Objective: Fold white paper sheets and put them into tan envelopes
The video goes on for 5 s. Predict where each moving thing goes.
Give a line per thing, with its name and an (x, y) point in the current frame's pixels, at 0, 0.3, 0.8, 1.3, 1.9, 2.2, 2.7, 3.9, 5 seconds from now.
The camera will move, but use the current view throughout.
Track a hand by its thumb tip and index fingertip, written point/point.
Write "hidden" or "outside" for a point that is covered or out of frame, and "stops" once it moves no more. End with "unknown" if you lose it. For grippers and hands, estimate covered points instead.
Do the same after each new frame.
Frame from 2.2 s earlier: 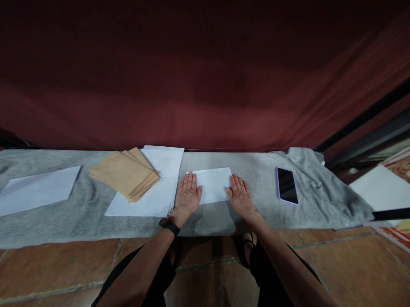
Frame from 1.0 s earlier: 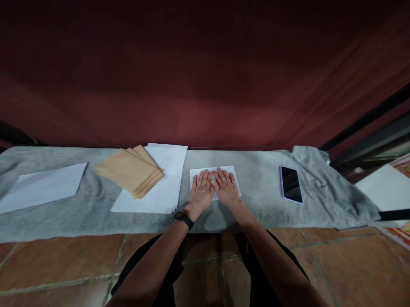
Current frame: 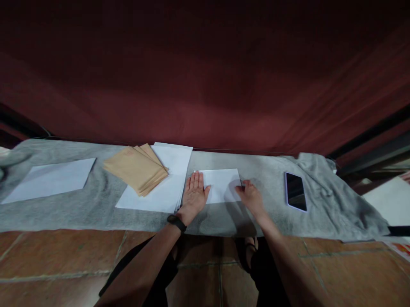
folded white paper sheet: (218, 186) (223, 178) (217, 195) (218, 193) (217, 192) (218, 193) stops
left hand: (208, 187)/(201, 175) (206, 180)/(200, 170) (207, 179)/(213, 175) (209, 212)/(215, 202) (209, 191)/(206, 195) (205, 192)/(203, 196) (205, 191)/(201, 192) (214, 195)/(209, 180) (219, 219)/(223, 200)
right hand: (238, 187)/(242, 184) (246, 175)/(246, 179) (228, 210)/(224, 210) (234, 198)/(231, 199) (233, 192)/(234, 197) (233, 193)/(234, 198) (234, 193)/(236, 192) (227, 200)/(230, 186) (217, 214)/(219, 198)

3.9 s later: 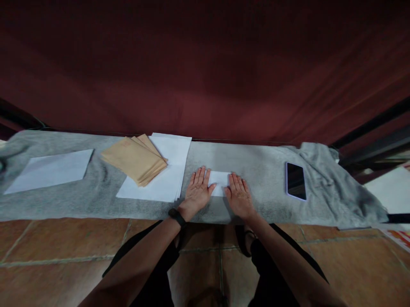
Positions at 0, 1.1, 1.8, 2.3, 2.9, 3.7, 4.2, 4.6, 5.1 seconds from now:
left hand: (213, 185)/(208, 171) (218, 208)/(222, 190) (209, 199)/(205, 184) (219, 193)/(221, 178) (214, 188)/(211, 174) (208, 186)/(203, 173) (216, 190)/(216, 177) (215, 188)/(209, 174) (217, 189)/(210, 174)
right hand: (227, 190)/(230, 176) (216, 203)/(218, 188) (227, 198)/(232, 184) (222, 185)/(222, 176) (221, 187)/(226, 176) (232, 187)/(236, 175) (220, 187)/(223, 177) (225, 188)/(231, 176) (234, 185)/(234, 183)

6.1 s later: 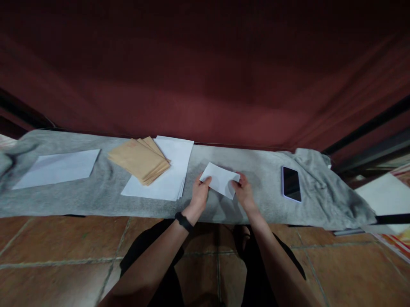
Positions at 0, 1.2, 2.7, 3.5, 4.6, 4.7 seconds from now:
left hand: (211, 177)/(209, 172) (214, 190)/(213, 177) (210, 196)/(206, 182) (218, 189)/(219, 176) (213, 187)/(206, 174) (213, 187)/(206, 175)
right hand: (231, 181)/(233, 174) (220, 192)/(224, 180) (226, 200)/(233, 186) (221, 188)/(224, 178) (235, 190)/(240, 179) (236, 189)/(241, 179)

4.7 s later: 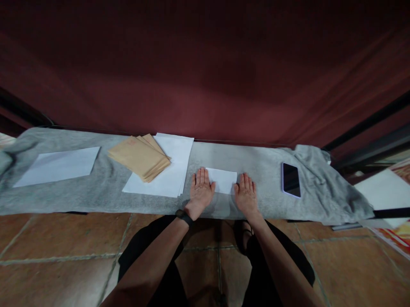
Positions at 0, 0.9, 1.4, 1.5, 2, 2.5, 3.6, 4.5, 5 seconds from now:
left hand: (213, 183)/(206, 171) (214, 194)/(209, 180) (213, 193)/(205, 179) (213, 193)/(206, 180) (216, 190)/(213, 180) (216, 186)/(216, 174) (219, 196)/(221, 182) (221, 186)/(221, 173) (217, 183)/(217, 170)
right hand: (236, 186)/(241, 175) (225, 193)/(230, 179) (232, 188)/(239, 178) (232, 187)/(238, 177) (232, 180)/(236, 172) (218, 183)/(219, 175) (220, 193)/(221, 180) (226, 181)/(227, 173) (221, 180)/(223, 172)

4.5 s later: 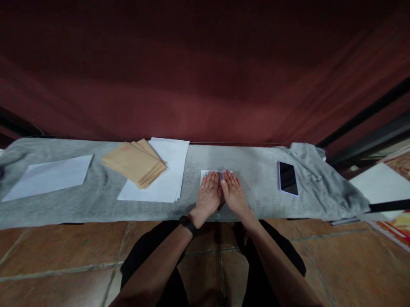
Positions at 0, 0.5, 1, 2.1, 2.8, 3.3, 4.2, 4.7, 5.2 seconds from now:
left hand: (218, 189)/(218, 175) (214, 186)/(214, 173) (215, 185)/(206, 172) (218, 197)/(217, 182) (219, 195)/(208, 180) (222, 193)/(222, 178) (210, 185)/(202, 172) (212, 189)/(207, 176) (221, 201)/(220, 186)
right hand: (223, 183)/(223, 175) (218, 183)/(220, 174) (222, 184)/(229, 173) (221, 197)/(223, 183) (230, 192)/(234, 179) (217, 183)/(218, 175) (225, 185)/(232, 174) (230, 187)/(234, 176) (221, 195)/(222, 182)

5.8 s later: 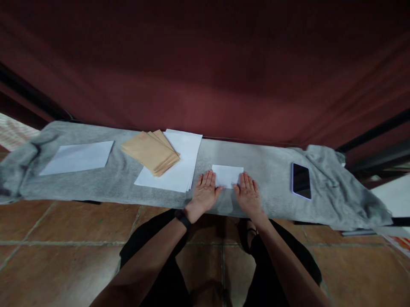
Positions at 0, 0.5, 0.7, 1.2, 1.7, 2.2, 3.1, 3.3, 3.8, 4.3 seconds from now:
left hand: (220, 188)/(215, 175) (221, 187)/(220, 175) (226, 189)/(225, 177) (226, 181)/(227, 170) (226, 180)/(223, 168) (218, 188)/(222, 177) (219, 175)/(218, 165) (216, 177)/(217, 163) (223, 178)/(224, 169) (225, 184)/(220, 170)
right hand: (236, 186)/(242, 175) (238, 184)/(242, 173) (231, 184)/(232, 173) (229, 178)/(230, 170) (232, 179)/(237, 169) (239, 183)/(242, 172) (247, 173)/(245, 178) (246, 176)/(243, 177) (234, 181)/(232, 172) (234, 184)/(238, 173)

